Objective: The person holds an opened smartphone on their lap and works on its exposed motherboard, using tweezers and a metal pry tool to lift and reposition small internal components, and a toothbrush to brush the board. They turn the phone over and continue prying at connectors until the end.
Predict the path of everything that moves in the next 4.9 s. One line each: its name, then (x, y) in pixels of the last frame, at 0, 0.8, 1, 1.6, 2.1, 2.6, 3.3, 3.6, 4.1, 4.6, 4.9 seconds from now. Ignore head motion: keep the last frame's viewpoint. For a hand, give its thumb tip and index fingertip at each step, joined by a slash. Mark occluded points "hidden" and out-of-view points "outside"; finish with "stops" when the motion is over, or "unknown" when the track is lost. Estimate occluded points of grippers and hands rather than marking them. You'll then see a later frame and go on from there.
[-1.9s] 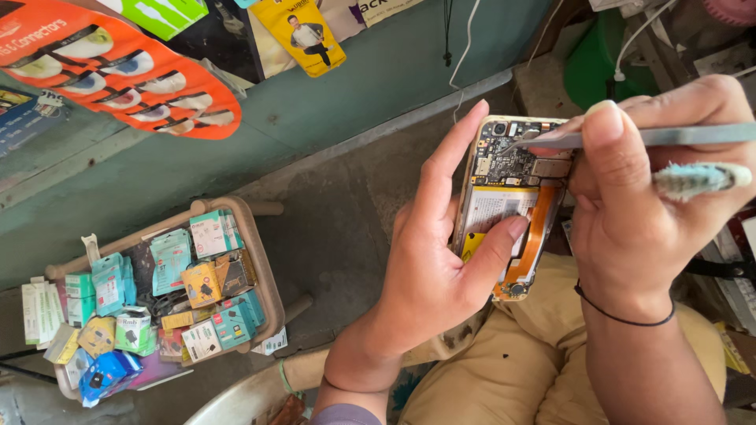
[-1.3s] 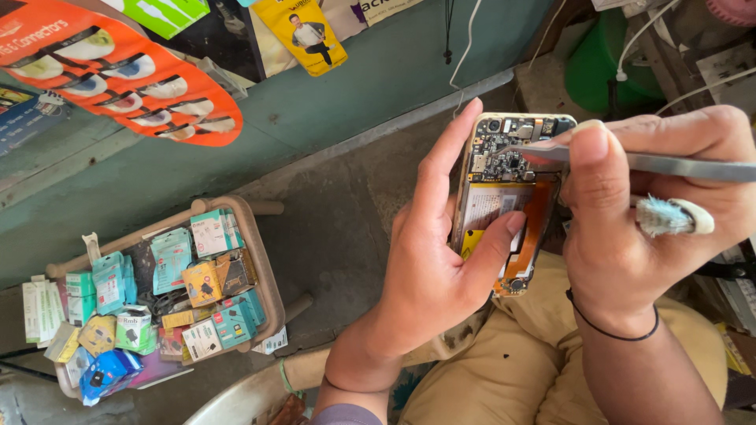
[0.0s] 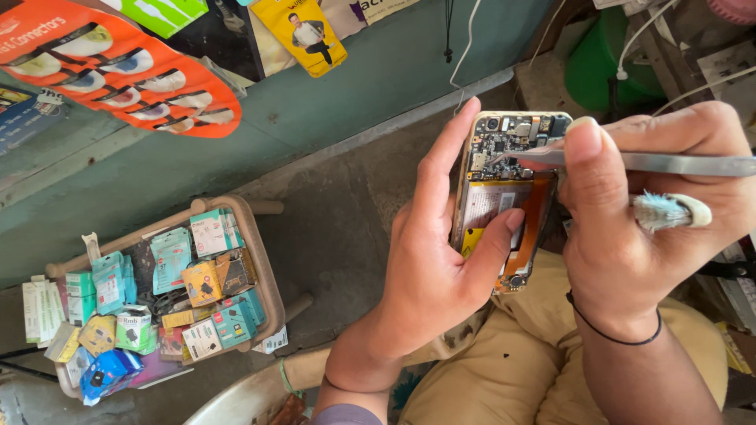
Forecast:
curved metal tweezers: (638, 162) (641, 162) (640, 162) (638, 163) (665, 114) (675, 121) (674, 141) (673, 137) (678, 117) (679, 117) (678, 126)
white toothbrush with blue bristles: (659, 210) (660, 211) (656, 210) (656, 209) (670, 191) (742, 161) (744, 178) (742, 172) (745, 143) (746, 143) outside
right hand: (586, 119)/(616, 156) (588, 120)/(620, 159) (587, 118)/(619, 157) (584, 121)/(612, 161) (732, 126)/(681, 125) (662, 133)/(670, 109) (648, 148)/(659, 151) (649, 143)/(658, 138) (677, 116)/(660, 123) (678, 112)/(656, 125) (712, 113)/(684, 108)

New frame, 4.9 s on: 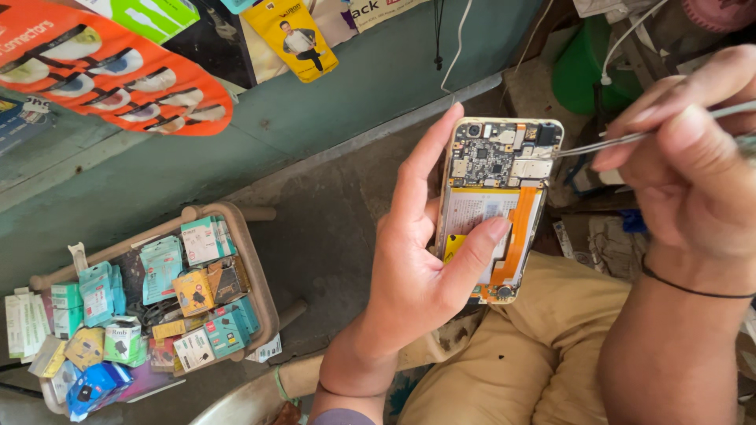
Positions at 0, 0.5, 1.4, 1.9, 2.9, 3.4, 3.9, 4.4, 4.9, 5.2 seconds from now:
opened smartphone: (496, 209) (479, 193) (488, 203) stops
curved metal tweezers: (661, 130) (622, 205) (584, 246) (582, 245) (578, 242) (570, 240) (568, 240) (564, 241) (554, 244) (557, 247)
white toothbrush with blue bristles: (742, 150) (659, 250) (599, 287) (598, 287) (591, 280) (583, 278) (580, 278) (576, 278) (568, 281) (570, 287)
left hand: (500, 219)/(449, 122) (488, 208)/(420, 122) (495, 219)/(427, 130) (494, 222)/(426, 133) (495, 228)/(430, 141) (494, 227)/(431, 142) (492, 226)/(429, 144) (491, 226)/(429, 143) (490, 221)/(430, 134) (489, 224)/(431, 134)
right hand: (694, 117)/(667, 112) (614, 205)/(604, 175) (565, 258)/(582, 217) (563, 256)/(580, 218) (568, 258)/(589, 219) (553, 255)/(575, 220) (547, 258)/(563, 218) (538, 255)/(552, 218) (536, 272)/(552, 224) (537, 274)/(544, 225)

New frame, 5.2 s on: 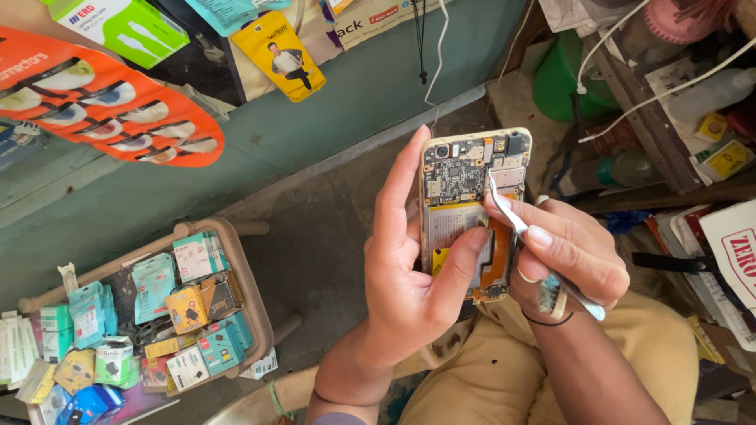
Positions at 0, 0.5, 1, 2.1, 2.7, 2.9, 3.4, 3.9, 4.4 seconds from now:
opened smartphone: (471, 216) (477, 218) (472, 220) (480, 212) (484, 208) (483, 205) (489, 206) (478, 215) (480, 225)
curved metal tweezers: (541, 250) (549, 245) (542, 256) (613, 247) (579, 247) (565, 247) (588, 249) (706, 229) (684, 239)
white toothbrush with blue bristles: (555, 289) (562, 284) (553, 293) (591, 279) (576, 278) (558, 279) (572, 272) (675, 251) (657, 262)
left hand: (475, 230)/(416, 145) (481, 233)/(422, 148) (476, 234)/(420, 149) (489, 232)/(430, 154) (486, 226)/(446, 161) (483, 223)/(450, 164) (490, 228)/(456, 165) (479, 229)/(433, 161) (485, 242)/(431, 164)
right hand: (523, 278)/(528, 230) (528, 264)/(541, 223) (523, 274)/(525, 233) (544, 175)/(542, 164) (526, 186)/(520, 163) (526, 191)/(522, 170) (536, 188)/(533, 177) (598, 150)/(614, 146) (557, 192)/(570, 163)

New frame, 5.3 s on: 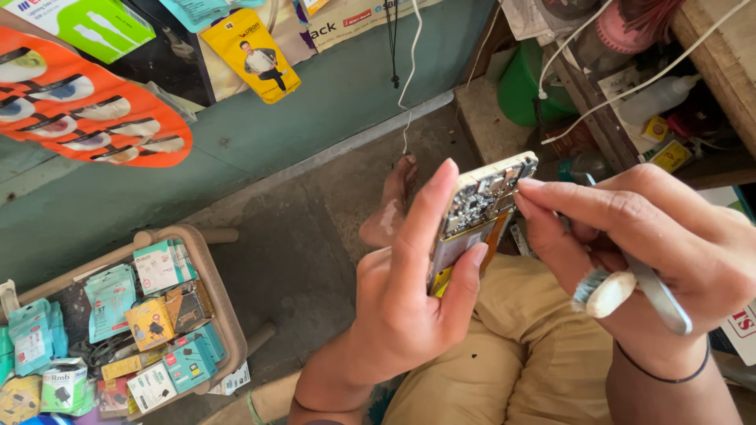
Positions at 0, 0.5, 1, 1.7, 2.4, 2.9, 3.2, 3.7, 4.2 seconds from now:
opened smartphone: (475, 227) (491, 210) (495, 206) (474, 221) (501, 201) (492, 204) (491, 210) (467, 230) (447, 232)
curved metal tweezers: (640, 269) (615, 277) (610, 269) (602, 283) (607, 283) (623, 266) (635, 264) (659, 230) (654, 240)
white toothbrush with blue bristles: (608, 289) (582, 290) (574, 281) (573, 296) (580, 288) (585, 276) (598, 274) (629, 246) (636, 256)
left hand: (477, 246)/(438, 166) (479, 235)/(458, 193) (477, 231)/(459, 190) (474, 243)/(436, 188) (462, 240)/(475, 209) (473, 237)/(457, 199) (474, 240)/(454, 200) (470, 250)/(427, 201) (450, 247)/(394, 168)
right hand: (543, 204)/(547, 174) (529, 199)/(539, 180) (524, 193)/(539, 187) (527, 201)/(531, 185) (536, 198)/(533, 183) (532, 186)/(539, 178) (531, 190)/(543, 181) (552, 173)/(567, 174) (522, 200)/(538, 182)

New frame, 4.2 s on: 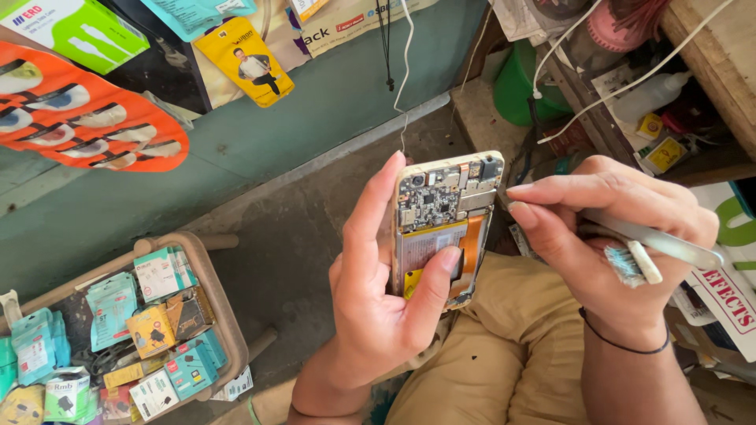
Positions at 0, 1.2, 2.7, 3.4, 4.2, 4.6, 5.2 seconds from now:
opened smartphone: (443, 234) (441, 234) (447, 241) (459, 246) stops
curved metal tweezers: (650, 237) (661, 203) (659, 197) (612, 207) (618, 206) (614, 204) (602, 202)
white toothbrush with blue bristles: (632, 254) (656, 217) (629, 240) (612, 239) (623, 240) (622, 237) (614, 236)
left hand: (447, 249)/(389, 171) (444, 248)/(384, 168) (450, 259)/(392, 172) (459, 265)/(405, 183) (459, 267)/(407, 179) stops
right hand: (517, 200)/(533, 182) (655, 188)/(581, 162) (698, 197)/(643, 187) (637, 218)/(590, 207) (654, 216)/(608, 201) (655, 212)/(602, 201) (630, 203)/(587, 201)

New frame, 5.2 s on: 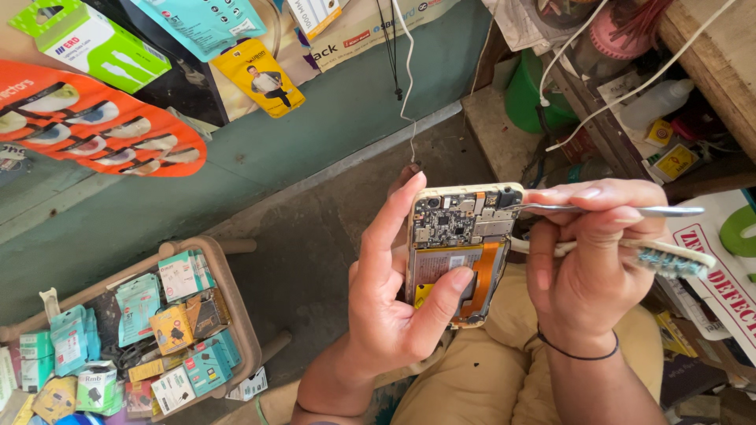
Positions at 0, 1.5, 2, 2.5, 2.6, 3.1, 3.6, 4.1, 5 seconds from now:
opened smartphone: (461, 253) (464, 247) (466, 247) (465, 242) (459, 243) (463, 241) (459, 238) (457, 236) (461, 242)
curved metal tweezers: (605, 210) (602, 211) (611, 219) (614, 237) (609, 239) (611, 240) (605, 249) (600, 232) (589, 241)
white toothbrush with blue bristles: (617, 244) (614, 244) (618, 251) (612, 267) (607, 270) (607, 270) (598, 276) (599, 263) (617, 281)
left hand: (461, 272)/(410, 187) (459, 269)/(416, 194) (463, 263)/(421, 191) (461, 257)/(419, 193) (457, 259)/(417, 194) (467, 254)/(424, 189) (467, 251)/(421, 189) (453, 257)/(414, 201) (464, 258)/(418, 179)
right hand: (633, 211)/(591, 209) (629, 220)/(588, 209) (629, 233)/(585, 217) (621, 254)/(578, 225) (617, 256)/(575, 227) (619, 254)/(579, 225) (604, 259)/(580, 229) (605, 242)/(570, 222) (574, 244)/(577, 218)

